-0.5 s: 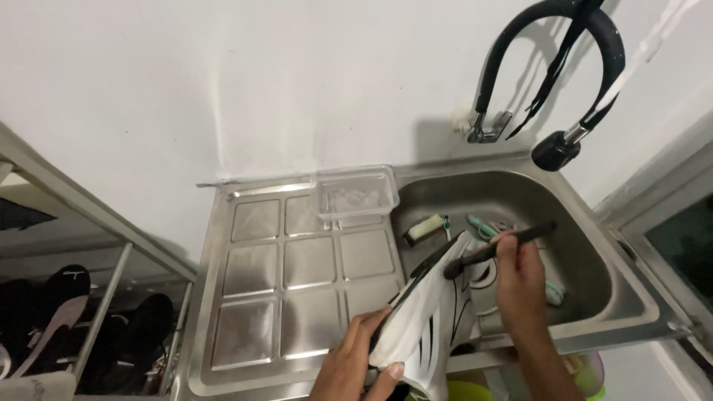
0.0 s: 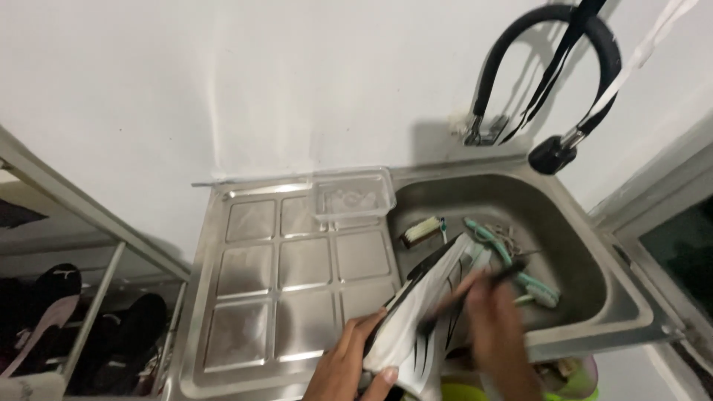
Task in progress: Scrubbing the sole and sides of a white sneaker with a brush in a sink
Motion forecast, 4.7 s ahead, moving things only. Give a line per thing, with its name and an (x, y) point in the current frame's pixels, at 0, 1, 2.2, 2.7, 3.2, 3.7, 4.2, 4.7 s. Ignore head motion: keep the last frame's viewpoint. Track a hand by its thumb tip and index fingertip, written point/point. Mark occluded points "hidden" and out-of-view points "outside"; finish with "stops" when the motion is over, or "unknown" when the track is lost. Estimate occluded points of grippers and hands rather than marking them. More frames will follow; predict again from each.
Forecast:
black long-handled brush: (474, 294) (466, 279) (456, 276) (455, 265) (455, 259) (458, 267) (453, 269) (468, 285)
left hand: (394, 367)/(385, 310) (397, 369)/(387, 310) (396, 369)/(386, 311) (395, 371)/(386, 312) (395, 371)/(385, 310) (399, 369)/(388, 311) (398, 371)/(387, 311) (407, 386)/(390, 319)
right hand: (488, 276)/(465, 288) (474, 277)/(456, 289) (457, 268)/(446, 277) (448, 272)/(442, 291) (455, 254)/(443, 276) (456, 260)/(448, 278) (452, 263)/(437, 289) (466, 271)/(446, 301)

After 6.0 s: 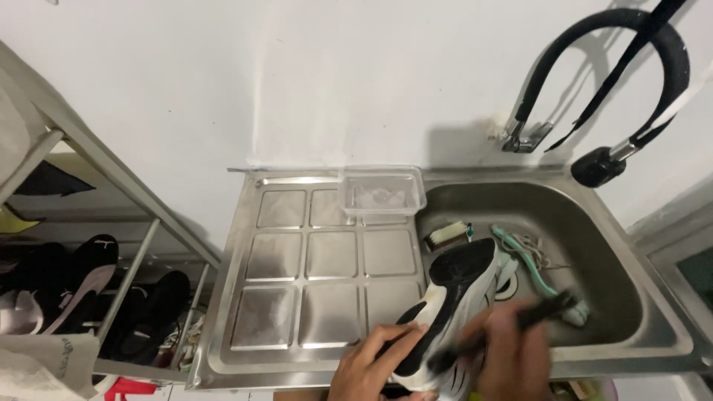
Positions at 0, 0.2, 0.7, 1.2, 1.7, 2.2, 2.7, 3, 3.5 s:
black long-handled brush: (501, 330) (515, 310) (516, 304) (524, 298) (540, 290) (539, 290) (521, 317) (526, 305) (524, 233)
right hand: (498, 316)/(476, 340) (502, 303)/(489, 314) (516, 291)/(484, 319) (526, 296)/(489, 317) (541, 293)/(521, 308) (541, 290)/(515, 299) (536, 303)/(514, 313) (537, 296)/(514, 305) (526, 221)/(514, 238)

